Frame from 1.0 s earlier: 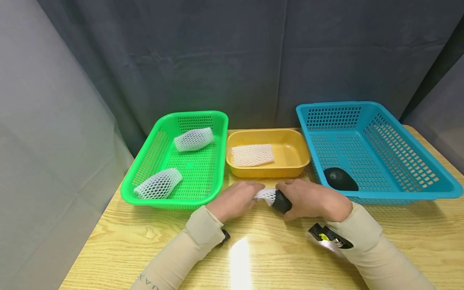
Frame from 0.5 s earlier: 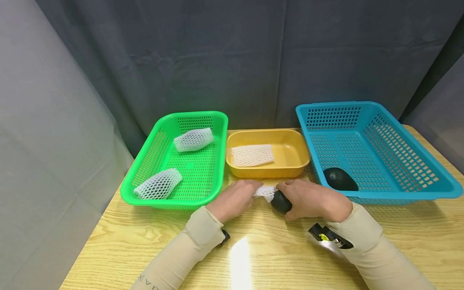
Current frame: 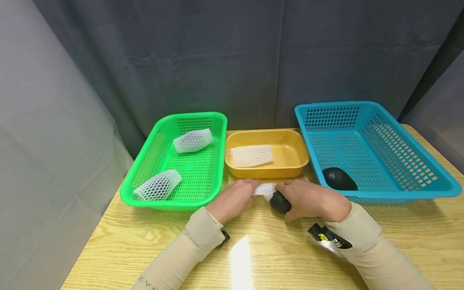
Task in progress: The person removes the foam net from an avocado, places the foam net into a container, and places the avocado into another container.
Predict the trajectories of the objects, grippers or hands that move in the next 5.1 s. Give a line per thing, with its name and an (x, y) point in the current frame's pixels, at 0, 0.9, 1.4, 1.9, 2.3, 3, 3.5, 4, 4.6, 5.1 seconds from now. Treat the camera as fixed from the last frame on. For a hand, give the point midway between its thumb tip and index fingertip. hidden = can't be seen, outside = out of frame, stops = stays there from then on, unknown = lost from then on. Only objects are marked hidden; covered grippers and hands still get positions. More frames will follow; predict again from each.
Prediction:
white foam net: (262, 190) (263, 189) (263, 188) (262, 187) (262, 184) (261, 171) (260, 163) (259, 154) (261, 147) (261, 144)
left hand: (263, 188) (263, 185) (264, 185) (264, 184) (264, 180) (263, 167) (262, 160) (260, 154) (261, 152) (264, 145)

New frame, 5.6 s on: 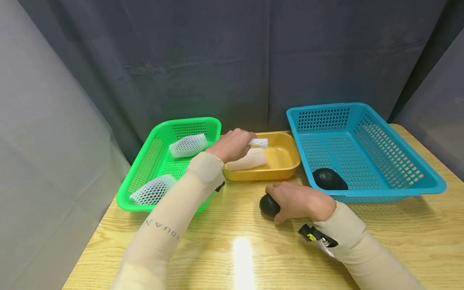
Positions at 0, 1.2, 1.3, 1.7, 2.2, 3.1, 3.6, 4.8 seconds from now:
white foam net: (254, 143) (255, 144) (254, 144) (254, 144) (256, 149) (256, 152) stops
left hand: (258, 145) (256, 146) (255, 145) (254, 146) (256, 150) (257, 157) (260, 160) (260, 162)

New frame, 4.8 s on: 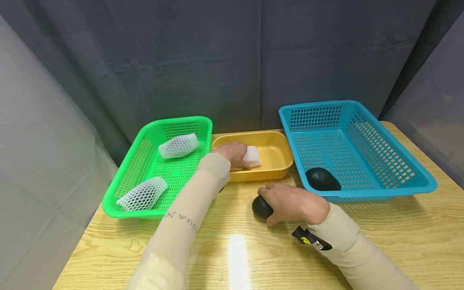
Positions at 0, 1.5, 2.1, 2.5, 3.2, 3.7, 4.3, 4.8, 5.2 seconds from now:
dark avocado: (263, 207) (263, 206) (263, 207) (262, 207) (263, 207) (264, 207) (265, 201) (266, 196) (269, 190)
left hand: (253, 162) (252, 156) (255, 152) (255, 154) (258, 155) (261, 156) stops
right hand: (270, 210) (268, 209) (268, 211) (268, 211) (268, 210) (269, 211) (267, 202) (268, 198) (269, 191)

